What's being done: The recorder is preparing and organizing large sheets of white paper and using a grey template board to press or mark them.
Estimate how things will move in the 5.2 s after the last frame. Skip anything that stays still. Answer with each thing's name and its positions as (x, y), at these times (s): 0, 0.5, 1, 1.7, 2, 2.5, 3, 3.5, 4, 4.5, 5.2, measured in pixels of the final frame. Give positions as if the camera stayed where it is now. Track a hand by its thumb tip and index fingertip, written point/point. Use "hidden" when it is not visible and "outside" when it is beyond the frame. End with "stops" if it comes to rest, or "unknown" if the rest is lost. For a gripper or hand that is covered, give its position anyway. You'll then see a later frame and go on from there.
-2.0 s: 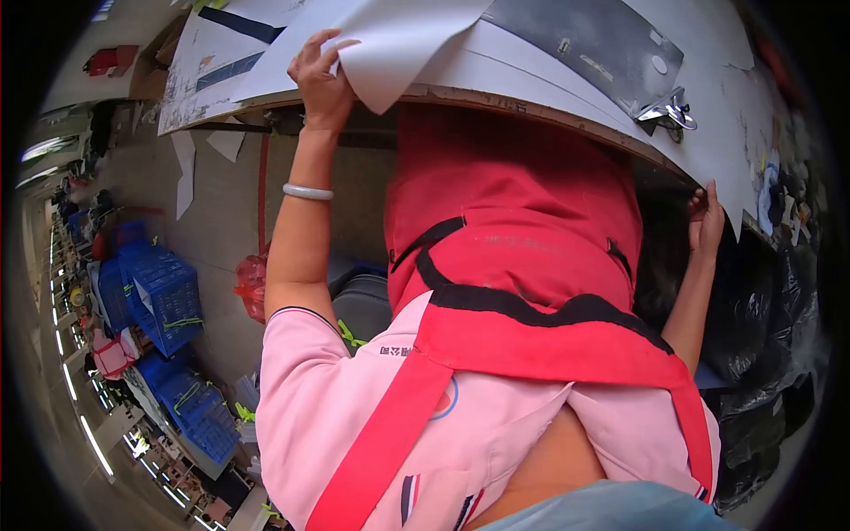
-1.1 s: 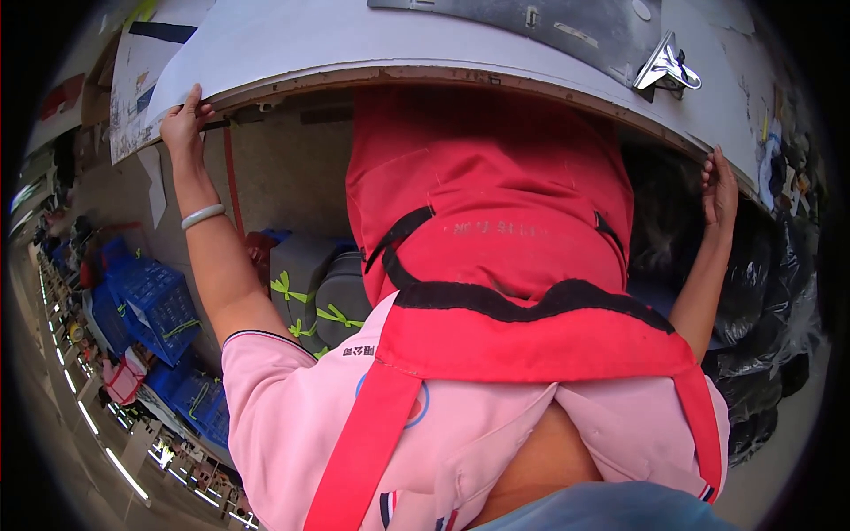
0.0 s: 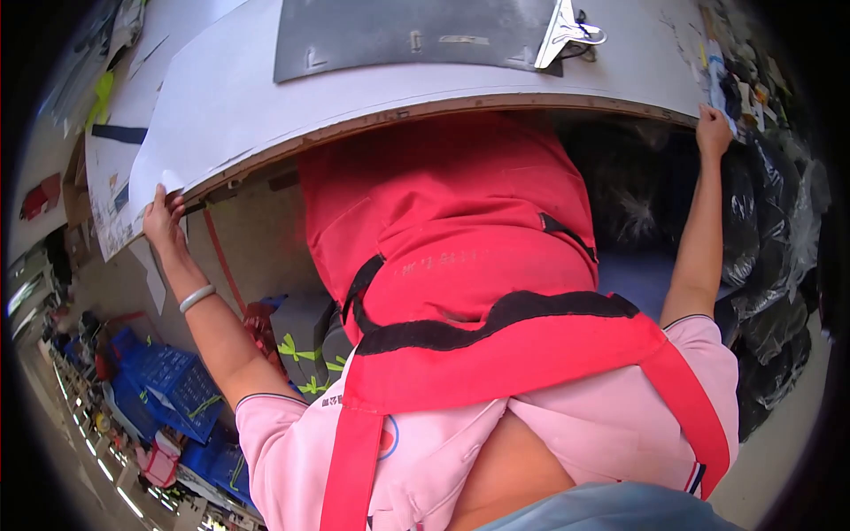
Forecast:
large metal bulldog clip: (566, 32) (566, 32) (566, 32) (566, 32) (566, 32) (566, 32) (566, 32) (566, 32) (591, 32) (613, 42) (193, 127)
large white sheet with grey back: (379, 73) (365, 85) (375, 79) (366, 89) (389, 78) (401, 75) (414, 70) (414, 68) (321, 61) (293, 66) (305, 69)
left hand: (160, 184)/(164, 193) (163, 186)/(167, 192) (171, 179)/(173, 185) (231, 168)/(212, 160) (394, 110)/(391, 91) (375, 102)/(381, 85) (376, 99)/(379, 85) (369, 105)/(376, 81) (371, 110)/(363, 91) (181, 163)/(169, 159) (171, 185)/(161, 183)
right hand: (699, 102)/(704, 108) (702, 100)/(708, 105) (713, 105)/(717, 111) (638, 79)/(640, 69) (468, 91)/(446, 70) (467, 85)/(443, 68) (464, 88)/(446, 73) (461, 85)/(451, 71) (589, 23)/outside (631, 39)/(630, 41) (206, 98)/(209, 82)

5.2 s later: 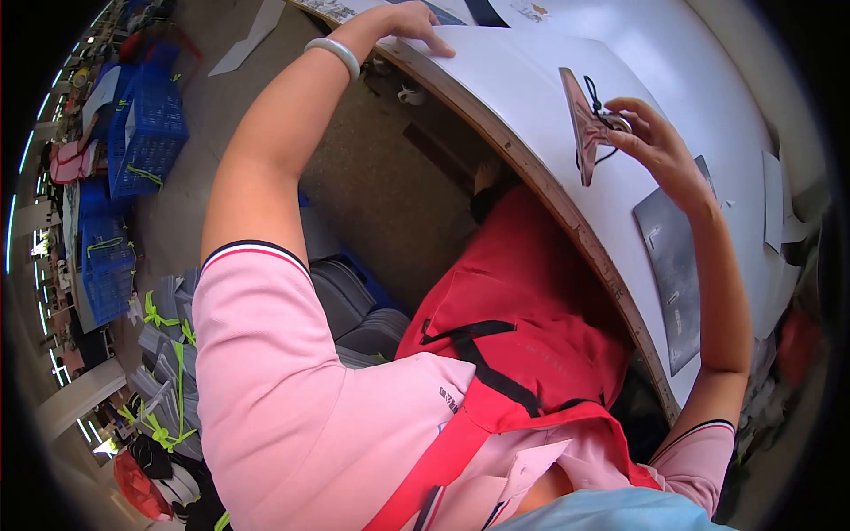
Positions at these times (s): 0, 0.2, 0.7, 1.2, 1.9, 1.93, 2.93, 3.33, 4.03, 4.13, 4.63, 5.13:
grey template board: (677, 259) (677, 259) (677, 259) (677, 259) (677, 259) (677, 259) (677, 259) (677, 259) (711, 315) (709, 328) (706, 362) (694, 329)
large metal bulldog clip: (591, 125) (553, 62) (518, 29) (505, 27) (526, 22) (526, 23) (511, 26) stops
left hand: (444, 55)/(426, 33) (448, 58)/(430, 31) (463, 61)/(452, 46) (454, 62)/(444, 45) (458, 61)/(447, 44) (457, 61)/(447, 44) (610, 202)/(628, 191) (630, 268)/(647, 256) (650, 339)/(666, 331) (650, 339)/(668, 331) (646, 344)/(660, 335) (650, 352)/(663, 346)
right hand: (613, 129)/(609, 110) (571, 46)/(564, 33) (519, 14)/(509, 8) outside/(495, 3) outside outside (720, 336)/(726, 328) (716, 343)/(713, 333) (742, 350)/(739, 330) (738, 364)/(738, 345) (731, 374)/(727, 351) (726, 367)/(722, 346)

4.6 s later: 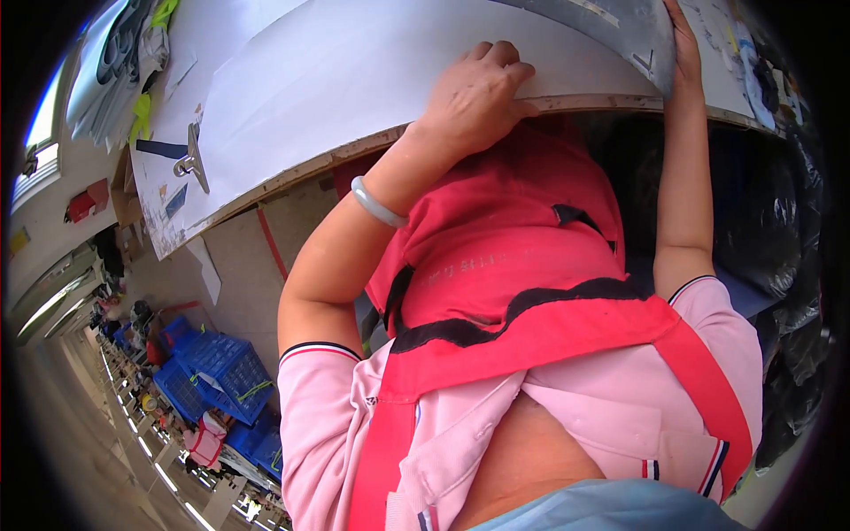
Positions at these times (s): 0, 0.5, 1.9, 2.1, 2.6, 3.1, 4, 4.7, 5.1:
grey template board: (611, 19) (549, 20) (537, 11) stops
large white sheet with grey back: (392, 69) (392, 69) (426, 76) (426, 71) (422, 83) (428, 65) (413, 55) (410, 61) (377, 64)
left hand: (530, 103)/(530, 76) (552, 98)/(555, 75) (428, 106)/(423, 82) (426, 90)/(420, 87) (426, 115)/(418, 92) (414, 86)/(414, 85) (412, 118)/(407, 104) (411, 107)/(416, 94) (440, 92)/(462, 56)
right hand: outside outside (481, 89)/(475, 80) (467, 65)/(475, 67) (484, 100)/(457, 80) (469, 76)/(468, 76) (487, 115)/(481, 102) (653, 40)/(656, 23) (663, 32)/(664, 18)

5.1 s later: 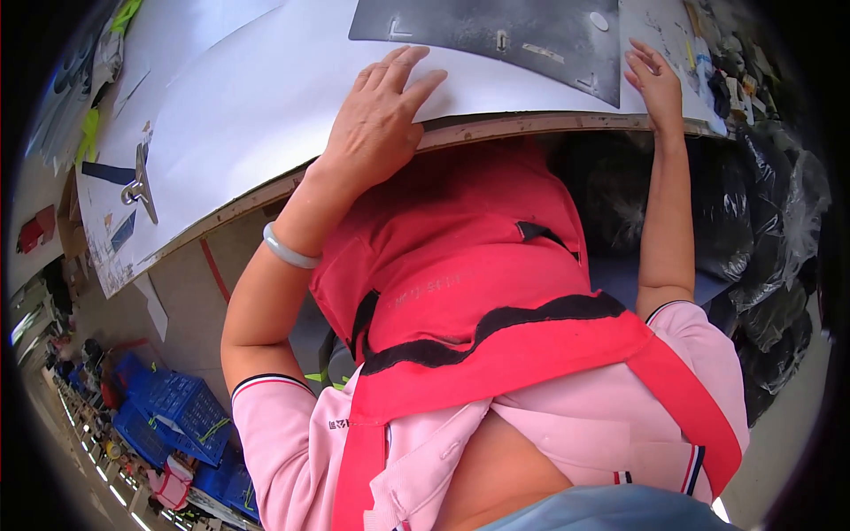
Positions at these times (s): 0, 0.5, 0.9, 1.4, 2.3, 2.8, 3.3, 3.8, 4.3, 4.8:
grey template board: (505, 24) (502, 10) (623, 7) outside (441, 21) (439, 41) (439, 54) (440, 49) (418, 70) (409, 79)
round white chalk: (599, 21) (599, 21) (599, 21) (599, 21) (599, 21) (599, 21) (543, 2) (561, 56) (540, 79) (517, 104)
large white sheet with grey back: (345, 80) (345, 80) (392, 65) (339, 16) (218, 126) (175, 171) stops
left hand: (411, 111)/(438, 74) (443, 98)/(471, 68) (548, 92)/(555, 80) outside (133, 231)/(129, 238) (110, 222)/(91, 230) (355, 136)/(357, 120) (368, 131)/(365, 121) (336, 143)/(328, 137) (325, 153)/(316, 143)
right hand: (629, 53)/(630, 39) (615, 18)/(608, 22) outside (745, 73)/(741, 42) outside (561, 9)/outside (539, 2)/outside (575, 54)/(567, 63) (522, 100)/(526, 87) (522, 109)/(529, 95)

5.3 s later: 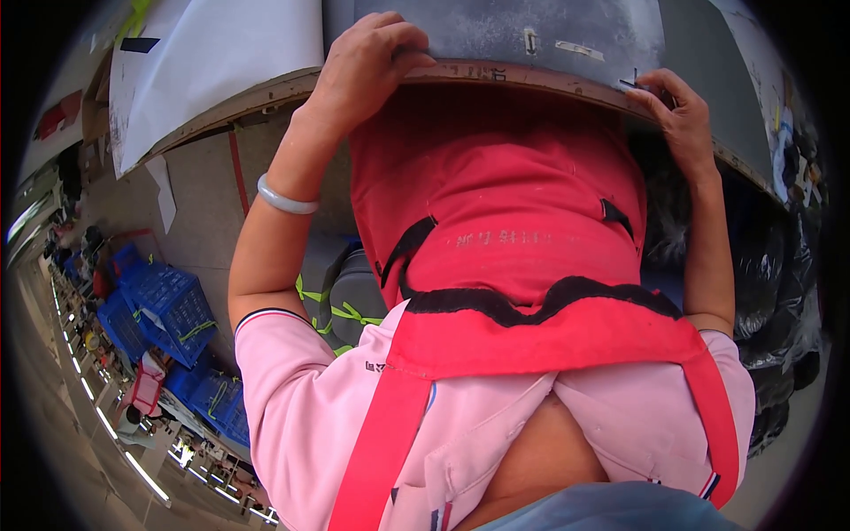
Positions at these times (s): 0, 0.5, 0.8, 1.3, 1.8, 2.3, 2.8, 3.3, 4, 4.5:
grey template board: (525, 24) (516, 19) (517, 20) (514, 6) stops
round white chalk: (631, 85) (625, 82) (627, 82) (638, 88) (637, 73) (626, 74) (638, 84) outside outside outside
left hand: (426, 59)/(419, 46) (420, 59)/(413, 48) (424, 57)/(413, 47) (574, 9)/(568, 4) (573, 7)/(563, 2) (575, 3)/outside (573, 3)/outside (573, 16)/outside (572, 15)/outside (583, 17)/outside
right hand: (633, 91)/(642, 86) (633, 99)/(637, 81) (632, 97)/(637, 79) (647, 99)/(644, 84) (650, 72)/(644, 56) (635, 71)/(636, 64) (642, 73)/(641, 65) outside outside outside

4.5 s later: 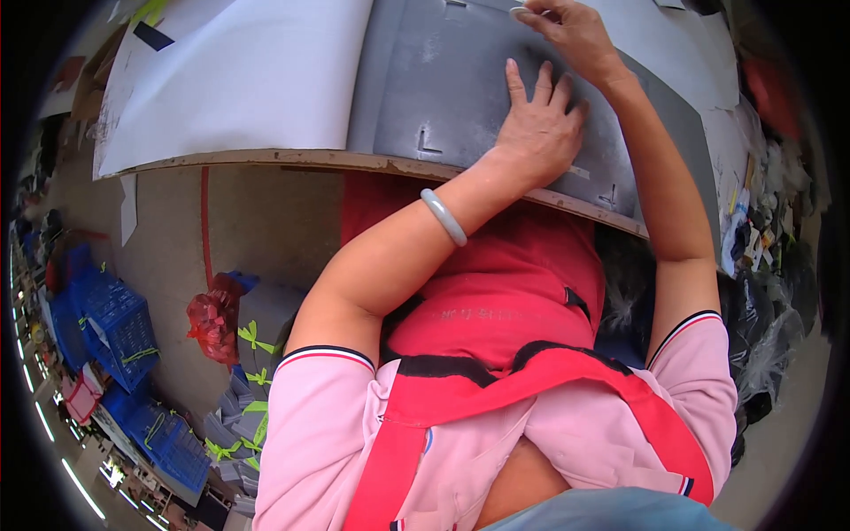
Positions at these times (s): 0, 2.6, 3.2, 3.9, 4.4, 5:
grey template board: (511, 93) (511, 93) (511, 93) (597, 121) (622, 119) (636, 110)
round white chalk: (521, 12) (435, 129) (655, 112) hidden hidden hidden
large white sheet with grey back: (372, 77) (372, 77) (372, 77) (421, 108) (479, 115) (423, 64)
left hand: (579, 129)/(582, 100) (584, 126)/(586, 98) (576, 120)/(578, 98) (508, 164)/(510, 154) (607, 195)/(616, 193) (606, 43)/(601, 27)
right hand: (527, 14)/(533, 18) (435, 138)/(445, 121) (651, 113)/(646, 110) (672, 111)/(662, 98) (699, 124)/(683, 104) (699, 172)/(688, 158)

